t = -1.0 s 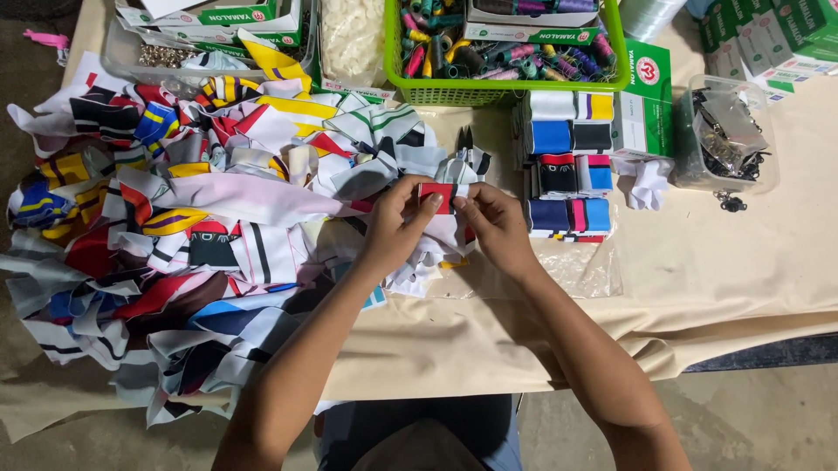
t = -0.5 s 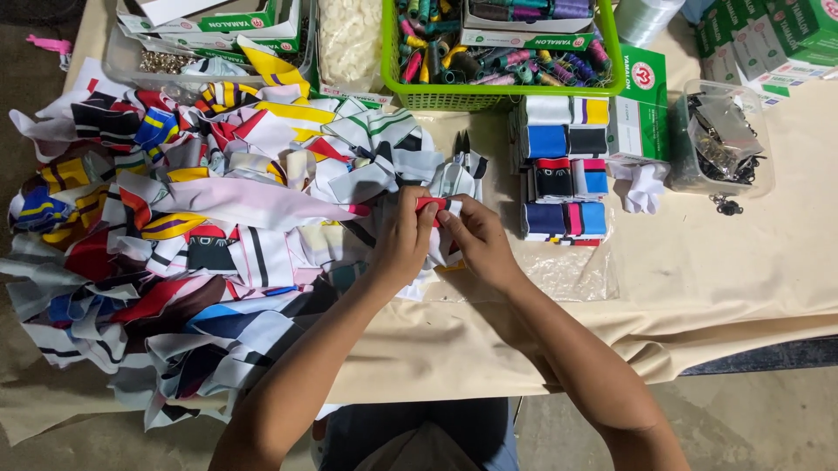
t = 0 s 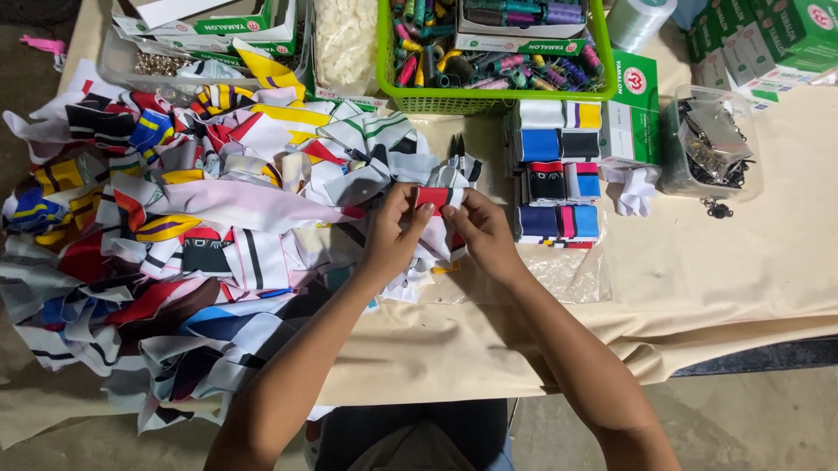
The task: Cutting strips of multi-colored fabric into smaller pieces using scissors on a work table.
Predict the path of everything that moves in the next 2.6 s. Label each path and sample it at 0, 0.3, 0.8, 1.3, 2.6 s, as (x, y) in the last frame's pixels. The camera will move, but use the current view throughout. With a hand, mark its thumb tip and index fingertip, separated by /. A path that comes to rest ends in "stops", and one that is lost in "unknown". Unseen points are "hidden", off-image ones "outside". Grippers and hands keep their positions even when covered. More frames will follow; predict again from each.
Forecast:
red and white fabric strip: (439, 200) (437, 197) (436, 197) (438, 219) (403, 212)
left hand: (431, 205)/(430, 193) (434, 209)/(432, 196) (432, 210)/(434, 200) (414, 195)/(433, 195) (379, 175)/(379, 164)
right hand: (447, 203)/(439, 204) (448, 205)/(442, 207) (453, 207)/(446, 205) (458, 207)/(445, 205) (415, 261)/(403, 262)

